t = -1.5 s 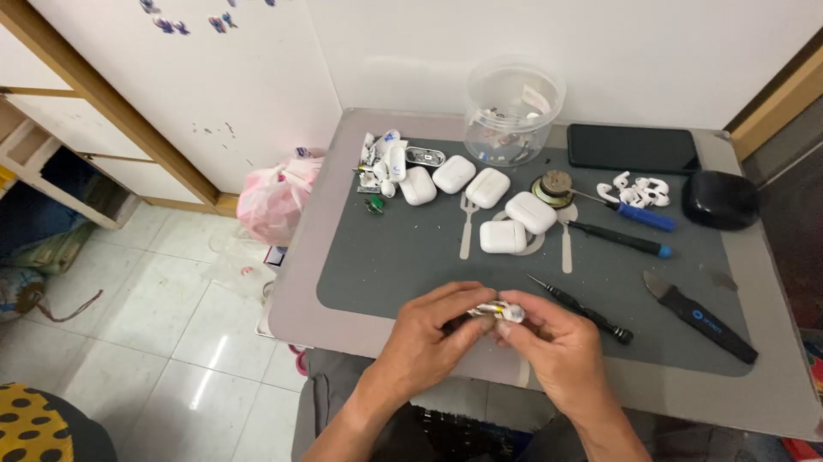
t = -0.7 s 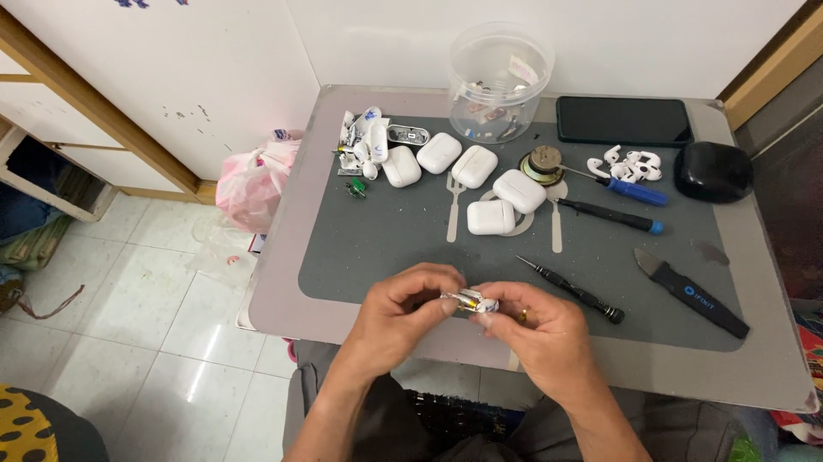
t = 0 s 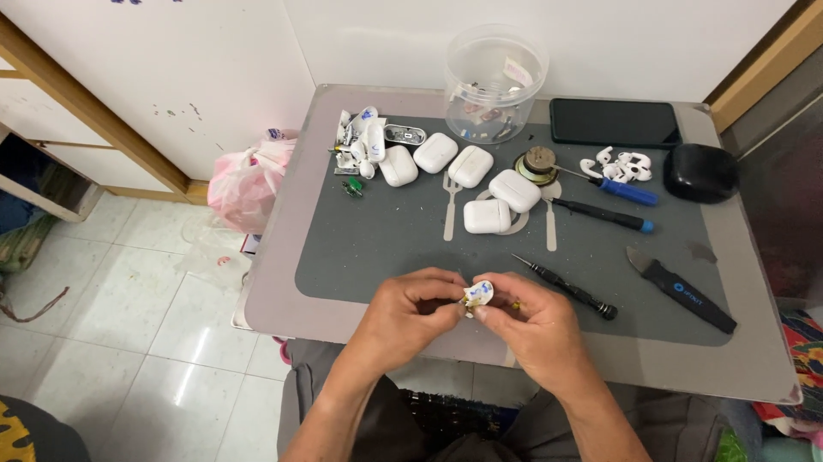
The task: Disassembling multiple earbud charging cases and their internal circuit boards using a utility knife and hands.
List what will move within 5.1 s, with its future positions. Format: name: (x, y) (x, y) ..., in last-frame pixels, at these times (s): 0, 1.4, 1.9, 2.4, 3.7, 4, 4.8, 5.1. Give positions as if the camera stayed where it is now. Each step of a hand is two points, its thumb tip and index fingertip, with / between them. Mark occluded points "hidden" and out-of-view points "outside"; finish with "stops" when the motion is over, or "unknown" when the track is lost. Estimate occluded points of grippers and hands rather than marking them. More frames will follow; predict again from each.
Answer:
white earbud case inner tray: (477, 295) (497, 294) (493, 303) (489, 303) (371, 283) (299, 209) (320, 183) (327, 175)
left hand: (462, 307)/(475, 304) (376, 224)/(360, 194) (480, 321)/(486, 289) (477, 320)/(484, 302) (360, 279)/(364, 280) (301, 208)/(300, 213) (342, 173)/(342, 164) (456, 180)/(456, 166)
right hand: (477, 313)/(474, 282) (496, 305)/(495, 286) (488, 316)/(494, 292) (486, 318)/(483, 290) (489, 309)/(481, 292) stops

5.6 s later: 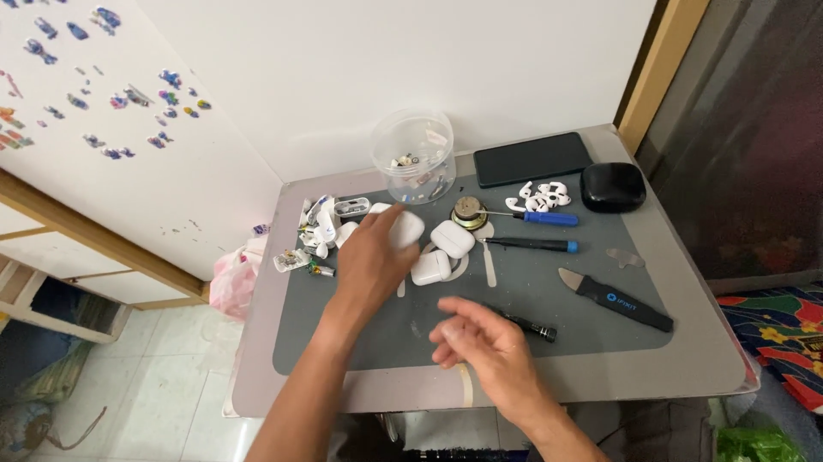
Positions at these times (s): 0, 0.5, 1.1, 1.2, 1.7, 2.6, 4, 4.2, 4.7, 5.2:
white charging case outer shell: (405, 230) (428, 335) (421, 329) (417, 326) (407, 332) (398, 336) (400, 337) (403, 347) (378, 327) (308, 339)
white case lid shell: hidden hidden (419, 307) (414, 304) (431, 325) (426, 322) (431, 330) (436, 337) (455, 324) (458, 324)
black-handled pry knife: (617, 300) (617, 300) (617, 300) (617, 300) (605, 296) (470, 362) (482, 325) (460, 323) (483, 313) (484, 313)
left hand: (412, 252)/(403, 208) (422, 341)/(425, 314) (414, 342)/(401, 296) (404, 329)/(395, 293) (403, 327)/(399, 300) (394, 329)/(403, 299) (400, 323)/(405, 296) (404, 333)/(411, 305) (385, 310)/(385, 289) (436, 336)/(417, 299)
right hand: (449, 328)/(440, 304) (438, 342)/(427, 325) (428, 347)/(423, 324) (429, 346)/(426, 321) (613, 318)/(606, 277) (471, 375)/(467, 345) (451, 337)/(459, 319) (426, 341)/(432, 304) (452, 326)/(457, 294) (460, 321)/(461, 286)

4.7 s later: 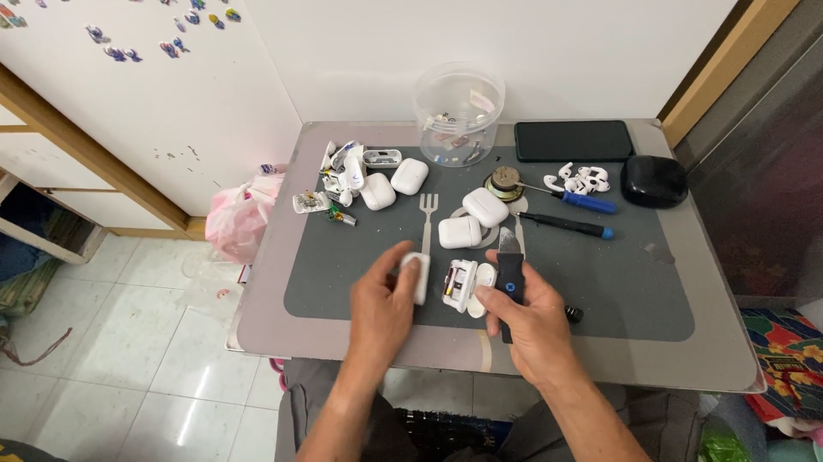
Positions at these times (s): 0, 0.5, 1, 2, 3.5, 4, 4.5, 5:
white charging case outer shell: (415, 277) (352, 277) stops
case insert with red circuit board: (459, 284) (461, 280) (453, 277) (426, 275) hidden hidden hidden hidden
white case lid shell: (482, 289) (485, 289) (472, 295) (471, 269) (451, 281) stops
black-handled pry knife: (511, 282) (512, 282) (509, 292) (515, 277) (512, 302) (491, 314) stops
left hand: (414, 264)/(413, 244) (472, 295)/(455, 256) (460, 292)/(452, 251) (409, 268)/(426, 241) (449, 270)/(450, 238) (452, 271)/(458, 245) stops
right hand: (480, 290)/(485, 259) (488, 286)/(491, 253) (478, 300)/(476, 271) (492, 277)/(516, 244) (516, 297)/(496, 301) (488, 322)/(494, 344) (488, 322)/(491, 336) (484, 321)/(491, 336)

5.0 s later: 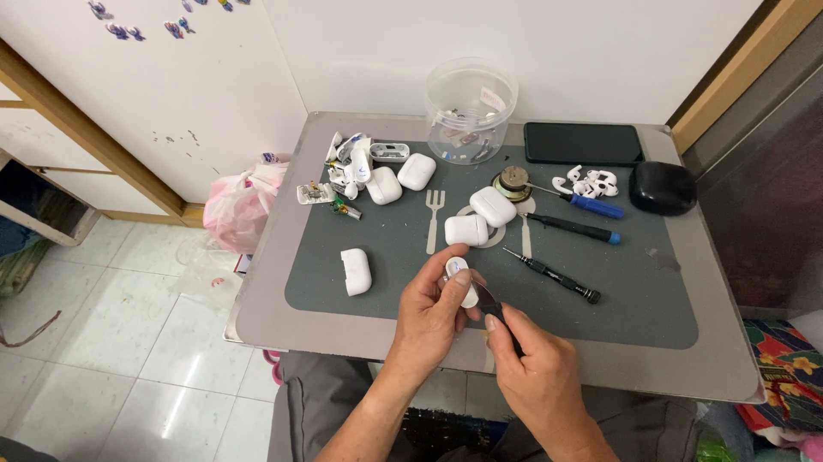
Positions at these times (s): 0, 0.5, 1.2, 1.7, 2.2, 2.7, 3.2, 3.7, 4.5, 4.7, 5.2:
white case lid shell: (462, 281) (467, 276) (468, 285) (473, 273) (491, 279) (484, 272) (488, 267) (502, 296) (531, 355) (519, 380) (358, 179)
white lid liner with blue marking: hidden hidden hidden hidden (505, 300) (502, 292) (501, 294) (516, 297) (523, 338) (507, 347) (362, 182)
black-handled pry knife: (496, 316) (499, 313) (499, 342) (493, 328) (556, 308) (629, 289) (618, 298) stops
left hand: (464, 274)/(471, 249) (473, 278)/(476, 248) (463, 270)/(487, 273) (466, 259)/(478, 247) (471, 282)/(483, 249) (499, 298)/(492, 270) (507, 317)/(502, 279) (502, 329)/(528, 313) (513, 376)/(531, 361) (494, 387)/(507, 376) (364, 192)/(365, 170)
right hand: (491, 322)/(497, 338) (497, 322)/(497, 313) (487, 325)/(492, 360) (485, 315)/(477, 335) (538, 306)/(546, 277) (604, 294)/(623, 262) (618, 290)/(631, 264) (656, 287)/(657, 273) (667, 293)/(661, 281) stops

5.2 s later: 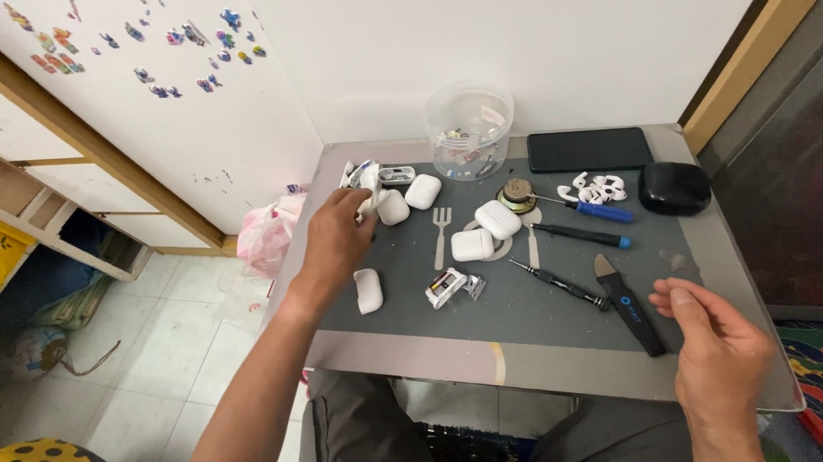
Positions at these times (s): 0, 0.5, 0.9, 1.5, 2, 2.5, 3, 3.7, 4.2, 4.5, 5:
white charging case outer shell: (368, 290) (368, 290) (368, 290) (374, 300) (381, 301) (371, 208) (369, 243) stops
case insert with red circuit board: (445, 287) (445, 287) (445, 287) (445, 287) (445, 287) (445, 287) (455, 302) (464, 314) (469, 297) stops
white lid liner with blue marking: (369, 205) (394, 241) stops
small metal hinge: (475, 286) (432, 261) (402, 243) hidden hidden hidden hidden hidden hidden hidden hidden
black precision screwdriver: (562, 284) (562, 284) (562, 284) (562, 284) (562, 284) (562, 284) (562, 284) (496, 377) (491, 403) (493, 388) (535, 367)
left hand: (370, 214)/(370, 194) (471, 290)/(477, 290) (405, 225)/(402, 221) (387, 319)/(372, 272) (408, 307)/(372, 286) (383, 226)/(349, 190) (458, 313)/(452, 296) (468, 318)/(462, 303) (468, 309)/(460, 279) (494, 387)/(485, 364) (505, 319)/(515, 316)
right hand: (680, 290)/(670, 282) (679, 291)/(672, 280) (678, 290)/(672, 280) (684, 292)/(675, 283) (688, 292)/(682, 281) (676, 287)/(666, 281) (573, 317)/(591, 289) (506, 349)/(519, 316) (499, 364)/(509, 348) (496, 361)/(508, 345) (526, 400)/(533, 356)

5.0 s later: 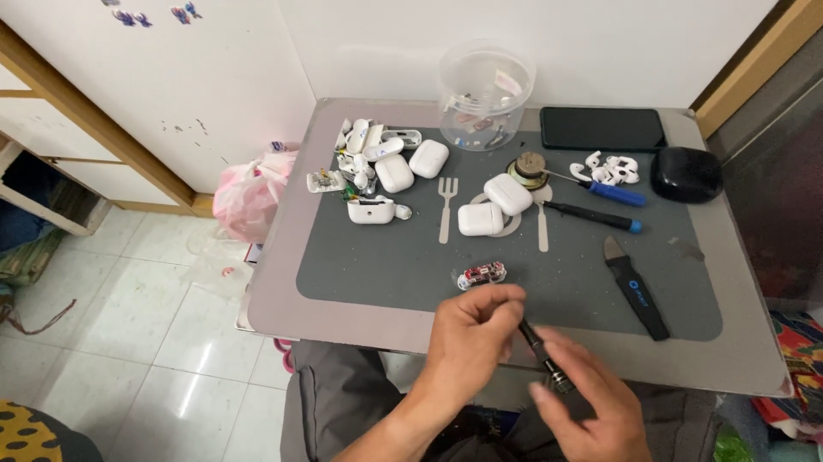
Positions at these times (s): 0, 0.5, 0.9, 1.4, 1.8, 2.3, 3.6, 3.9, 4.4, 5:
case insert with red circuit board: (481, 275) (487, 278) (483, 282) (490, 297) stops
black precision screwdriver: (540, 353) (552, 331) (563, 312) (576, 288) (557, 276) (549, 273) (526, 265) (530, 262) (529, 251) (529, 256)
left hand: (518, 303)/(528, 301) (477, 284)/(460, 247) (485, 302)/(480, 262) (492, 306)/(490, 288) (493, 311)/(494, 289) (493, 311)/(492, 288) (488, 313)/(483, 296) (487, 313)/(486, 299) stops
right hand: (534, 387)/(546, 343) (608, 377)/(577, 384) (605, 353)/(599, 324) (553, 299)/(549, 249) (546, 269)/(565, 251) (535, 263)/(553, 247) (507, 251)/(504, 230) (506, 249)/(504, 225) (503, 259)/(483, 209) (503, 267)/(481, 216)

